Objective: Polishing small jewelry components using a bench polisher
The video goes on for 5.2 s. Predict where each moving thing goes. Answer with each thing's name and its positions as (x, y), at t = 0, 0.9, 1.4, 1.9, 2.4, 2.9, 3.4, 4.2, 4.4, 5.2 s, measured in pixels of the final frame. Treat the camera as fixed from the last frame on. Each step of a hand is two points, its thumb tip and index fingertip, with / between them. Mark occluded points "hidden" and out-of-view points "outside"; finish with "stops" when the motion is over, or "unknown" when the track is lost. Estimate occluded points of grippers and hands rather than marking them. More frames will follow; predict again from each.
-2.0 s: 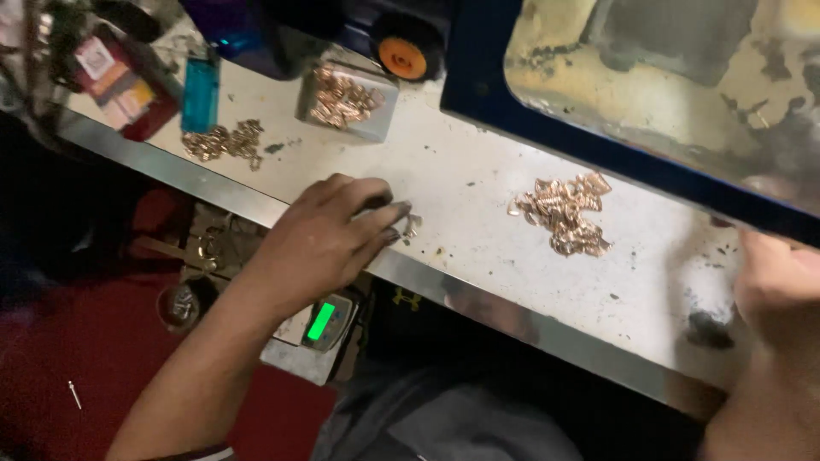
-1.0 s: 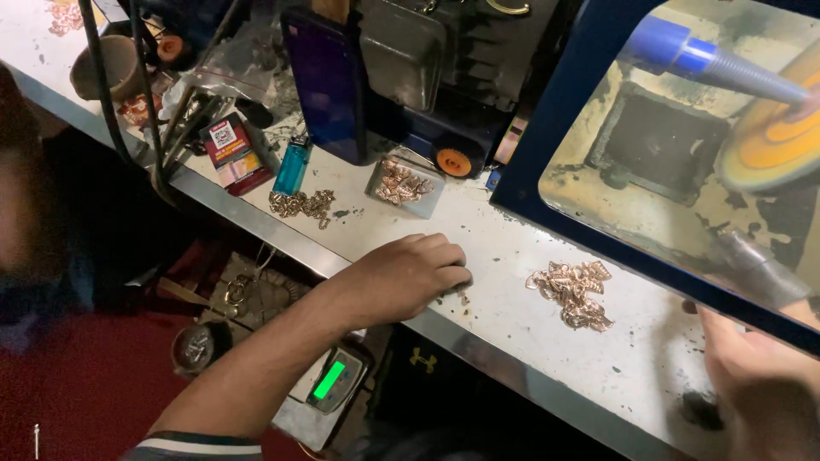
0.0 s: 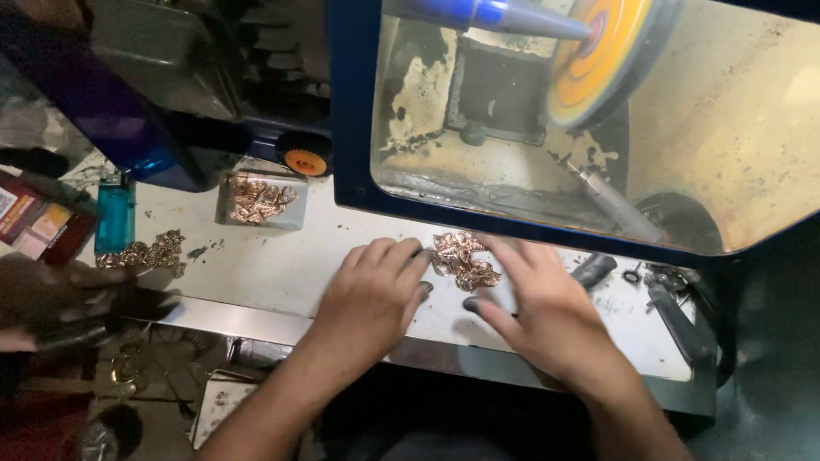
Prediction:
bunch of rose-gold jewelry pieces: (464, 260) (487, 274) (448, 273) (398, 274) (421, 288) (417, 282) (409, 283) (417, 287) (411, 288) (404, 294)
left hand: (423, 293)/(426, 253) (408, 271)/(434, 241) (384, 252)/(422, 238) (366, 255)/(404, 235) (397, 270)/(436, 255) (392, 263)/(424, 248) (378, 267)/(411, 248) (391, 262)/(424, 246) (383, 264)/(416, 245) (372, 270)/(408, 254)
right hand: (478, 302)/(485, 236) (486, 260)/(480, 246) (509, 319)/(500, 263) (470, 280)/(443, 253) (524, 282)/(518, 266) (512, 312)/(507, 274) (504, 286)/(442, 255) (504, 310)/(496, 275) (502, 301)/(502, 284) (503, 289)/(506, 273)

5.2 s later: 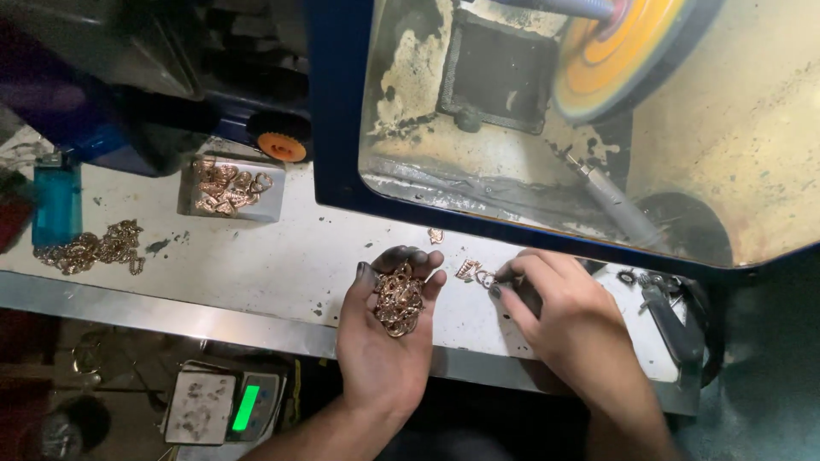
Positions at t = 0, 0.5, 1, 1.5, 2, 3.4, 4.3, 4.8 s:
bunch of rose-gold jewelry pieces: (398, 300) (421, 306) (391, 305) (396, 306) (391, 311) hidden outside outside
left hand: (363, 272)/(404, 254) (386, 273)/(426, 258) (359, 275)/(399, 256) (360, 277)/(406, 260) (354, 280)/(394, 265) outside outside (350, 342)/(374, 309)
right hand: (503, 292)/(507, 275) (481, 304)/(478, 283) (484, 279)/(488, 268) (455, 251)/(437, 228) (451, 281)/(449, 266) (473, 321)/(454, 323) (468, 315)/(453, 314) (469, 326)/(458, 319)

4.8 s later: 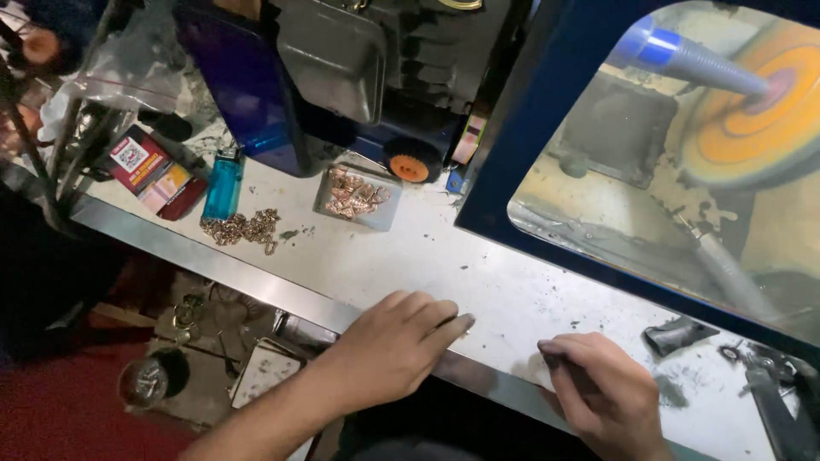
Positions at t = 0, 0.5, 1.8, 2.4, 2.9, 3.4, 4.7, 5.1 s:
small clear plastic box of jewelry pieces: (357, 197) (357, 197) outside outside hidden hidden hidden hidden
small T-shaped gold piece: (488, 327) (488, 327) (488, 327) (488, 327) (488, 327) (499, 322) (647, 202) (637, 174)
left hand: (437, 350)/(464, 324) (378, 288)/(402, 259) outside outside (347, 349)/(357, 330) (500, 326)/(494, 315) (657, 211)/(664, 176) (647, 175)/(644, 151)
right hand: (553, 360)/(543, 350) (552, 363)/(543, 350) (552, 351)/(535, 346) (557, 347)/(540, 340) (546, 351)/(535, 339) (680, 362)/(696, 336) (663, 228)/(697, 191) (655, 230)/(673, 200)

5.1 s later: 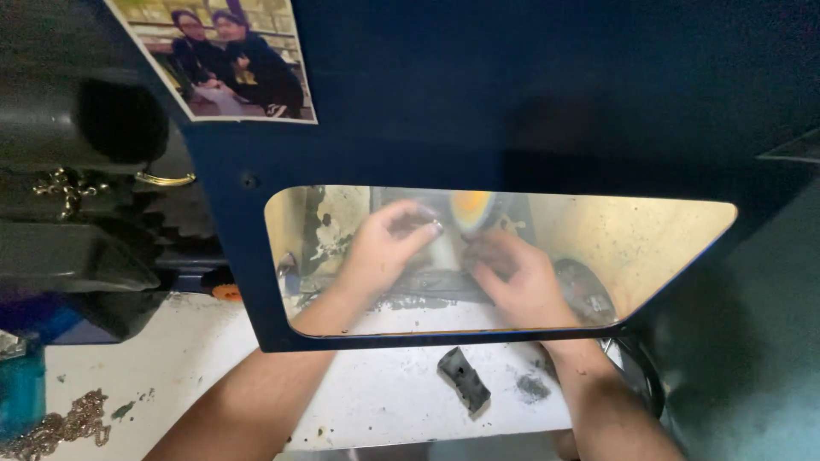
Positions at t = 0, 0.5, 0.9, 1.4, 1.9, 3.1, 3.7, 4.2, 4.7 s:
small T-shaped gold piece: (438, 227) (417, 208) (392, 187) (418, 209) (426, 218) hidden hidden hidden hidden
black leather finger pad: (464, 380) (463, 377) (460, 382) (460, 382) (460, 382) (457, 383) (494, 347) (442, 276) (455, 260)
dark green lump of polishing compound: (398, 227) (398, 227) (398, 227) (436, 264) (461, 238) hidden hidden hidden hidden
left hand: (439, 230)/(433, 210) (415, 209)/(413, 201) (389, 188)/(378, 178) (414, 207)/(406, 192) (424, 211)/(419, 198) (436, 224)/(436, 219) (452, 228)/(450, 223) (466, 242)/(467, 238) (453, 243)/(461, 247)
right hand: (466, 267)/(471, 238) (463, 380)/(444, 341) (416, 255)/(416, 222) (423, 280)/(448, 241) (454, 245)/(456, 244) (464, 386)/(452, 363) (497, 378)/(513, 349) (425, 276)/(433, 247) (440, 258)/(447, 243)

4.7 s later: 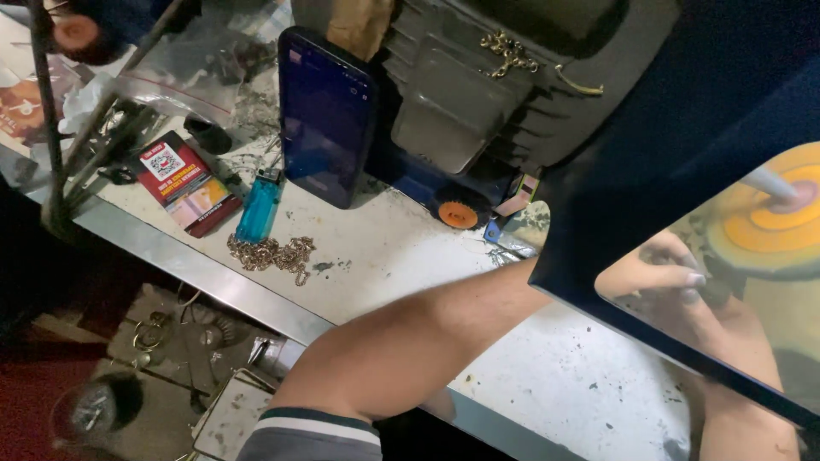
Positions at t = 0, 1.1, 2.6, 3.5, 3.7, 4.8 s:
small T-shaped gold piece: hidden (708, 275) (713, 271) (754, 307) (738, 310) (718, 295)
black leather finger pad: (709, 295) (754, 298) (767, 297) (799, 317) (776, 321) (759, 307)
left hand: (703, 277)/(699, 284) (706, 266)/(700, 256) (718, 267)/(714, 259) (741, 304)/(742, 286) (738, 310)/(748, 287) (723, 289)/(710, 279)
right hand: (684, 285)/(671, 272) (713, 283)/(708, 305) (725, 278)/(708, 304) (744, 301)/(725, 338) (724, 313)/(706, 317) (701, 294)/(690, 293)

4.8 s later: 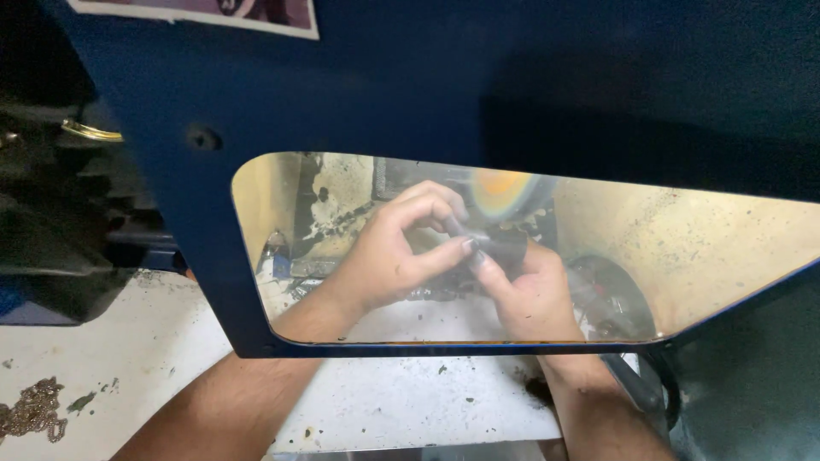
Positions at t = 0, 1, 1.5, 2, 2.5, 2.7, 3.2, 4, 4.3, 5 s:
small T-shaped gold piece: (474, 246) (472, 229) (479, 225) (479, 222) (479, 223) (482, 230) (478, 230) (481, 271) (477, 275) (468, 270)
black leather finger pad: (497, 250) (506, 232) (511, 233) (511, 231) (512, 231) (514, 234) (511, 234) (509, 271) (508, 272) (500, 270)
left hand: (467, 242)/(457, 235) (471, 222)/(465, 217) (471, 219)/(465, 216) (473, 223)/(469, 215) (472, 217)/(463, 210) (473, 219)/(466, 214) (472, 228)/(465, 218) (471, 283)/(484, 253) (468, 279)/(483, 257) (460, 265)/(478, 249)
right hand: (463, 250)/(462, 249) (478, 229)/(479, 260) (478, 226)/(478, 258) (484, 225)/(483, 252) (484, 218)/(476, 243) (482, 222)/(479, 252) (478, 230)/(479, 257) (478, 285)/(474, 276) (475, 287)/(471, 276) (474, 279)/(474, 270)

